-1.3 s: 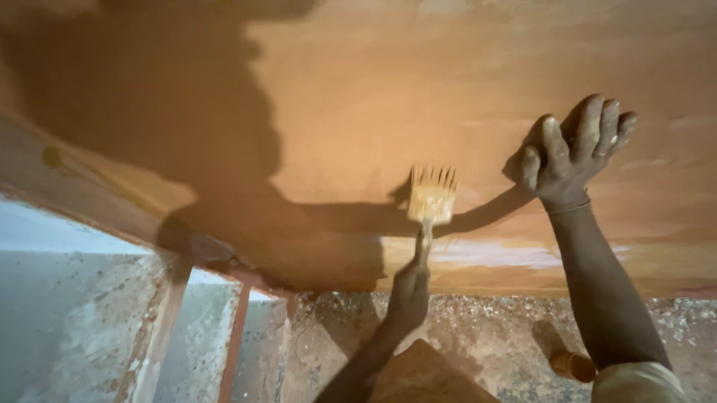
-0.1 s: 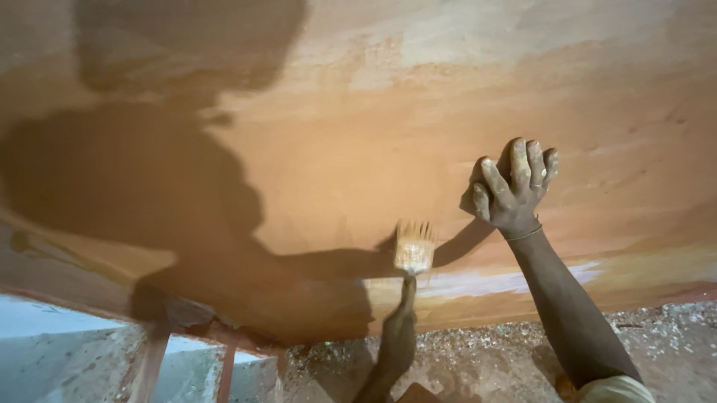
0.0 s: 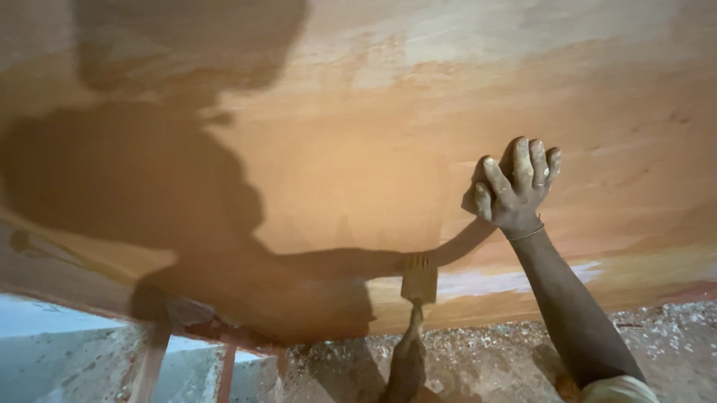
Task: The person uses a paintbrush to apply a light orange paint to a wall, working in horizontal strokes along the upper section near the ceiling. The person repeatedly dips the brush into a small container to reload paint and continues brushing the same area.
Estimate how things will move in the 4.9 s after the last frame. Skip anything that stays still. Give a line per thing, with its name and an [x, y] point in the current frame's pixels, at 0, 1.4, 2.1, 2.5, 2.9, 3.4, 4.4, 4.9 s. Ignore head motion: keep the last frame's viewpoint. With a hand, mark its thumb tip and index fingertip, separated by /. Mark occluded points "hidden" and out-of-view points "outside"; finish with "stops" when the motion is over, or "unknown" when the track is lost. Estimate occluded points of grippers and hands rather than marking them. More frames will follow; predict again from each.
wide paintbrush: [418, 291] [359, 267] [345, 320] [260, 263] [274, 275] [291, 286] [369, 292] [382, 243]
left hand: [416, 335]/[414, 308] [355, 326]/[357, 300] [332, 326]/[331, 308] [265, 338]/[264, 306] [276, 330]/[271, 307] [290, 342]/[287, 316] [370, 331]/[372, 320] [379, 296]/[386, 279]

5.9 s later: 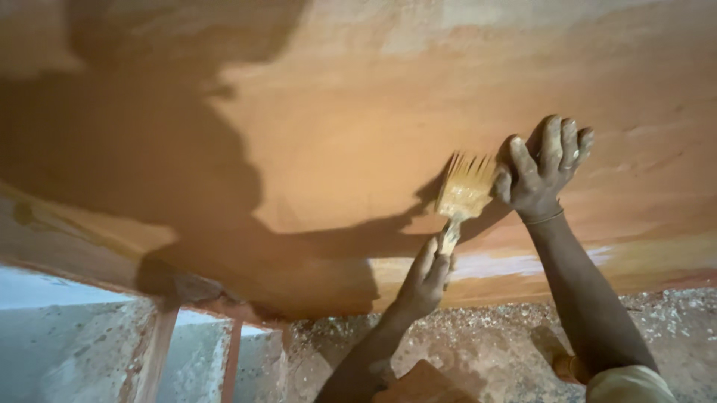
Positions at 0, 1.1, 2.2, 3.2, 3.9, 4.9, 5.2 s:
wide paintbrush: [460, 206] [438, 213] [401, 234] [364, 247] [308, 247] [265, 257] [234, 280]
left hand: [445, 258]/[449, 235] [430, 269]/[424, 236] [395, 281]/[392, 256] [364, 292]/[359, 272] [303, 313]/[300, 278] [262, 323]/[254, 292] [280, 314]/[256, 298]

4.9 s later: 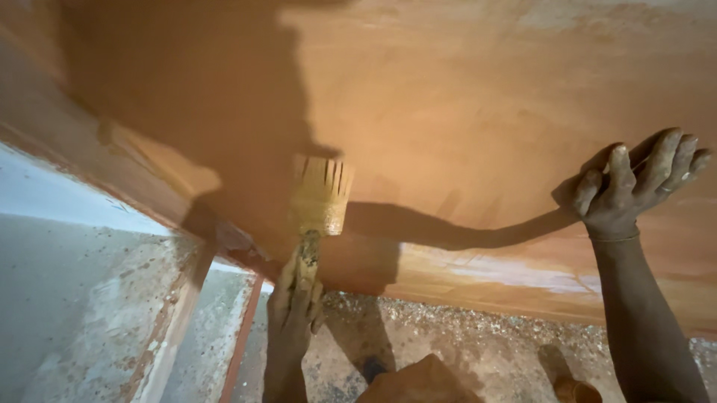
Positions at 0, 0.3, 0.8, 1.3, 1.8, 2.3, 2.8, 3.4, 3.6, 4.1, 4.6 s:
wide paintbrush: [316, 217] [280, 233] [478, 263] [308, 248] [496, 269] [292, 243] [476, 246] [325, 228] [276, 232] [501, 250] [298, 224]
left hand: [305, 280]/[299, 248] [320, 275]/[297, 255] [454, 302]/[449, 277] [344, 287]/[333, 272] [469, 302]/[472, 288] [319, 281]/[316, 275] [467, 298]/[460, 269] [332, 283]/[331, 272] [305, 279]/[298, 268] [465, 302]/[463, 271] [314, 278]/[311, 268]

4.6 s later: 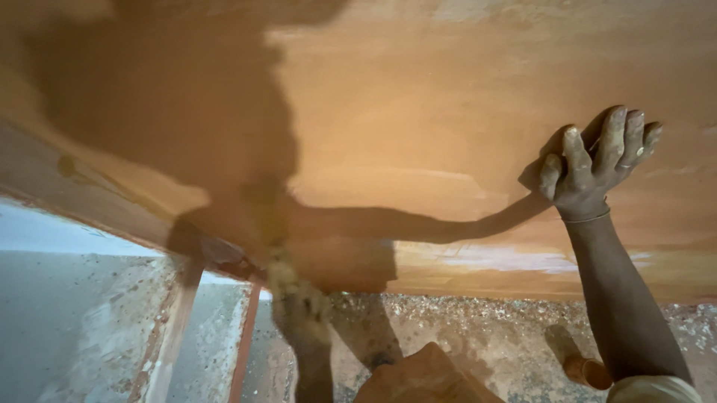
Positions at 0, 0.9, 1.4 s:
wide paintbrush: [274, 235] [427, 230] [330, 230]
left hand: [295, 287]/[292, 277] [413, 285]/[423, 278] [363, 283]/[337, 259]
right hand: [556, 163]/[570, 128] [559, 163]/[571, 127] [532, 199]/[535, 172]

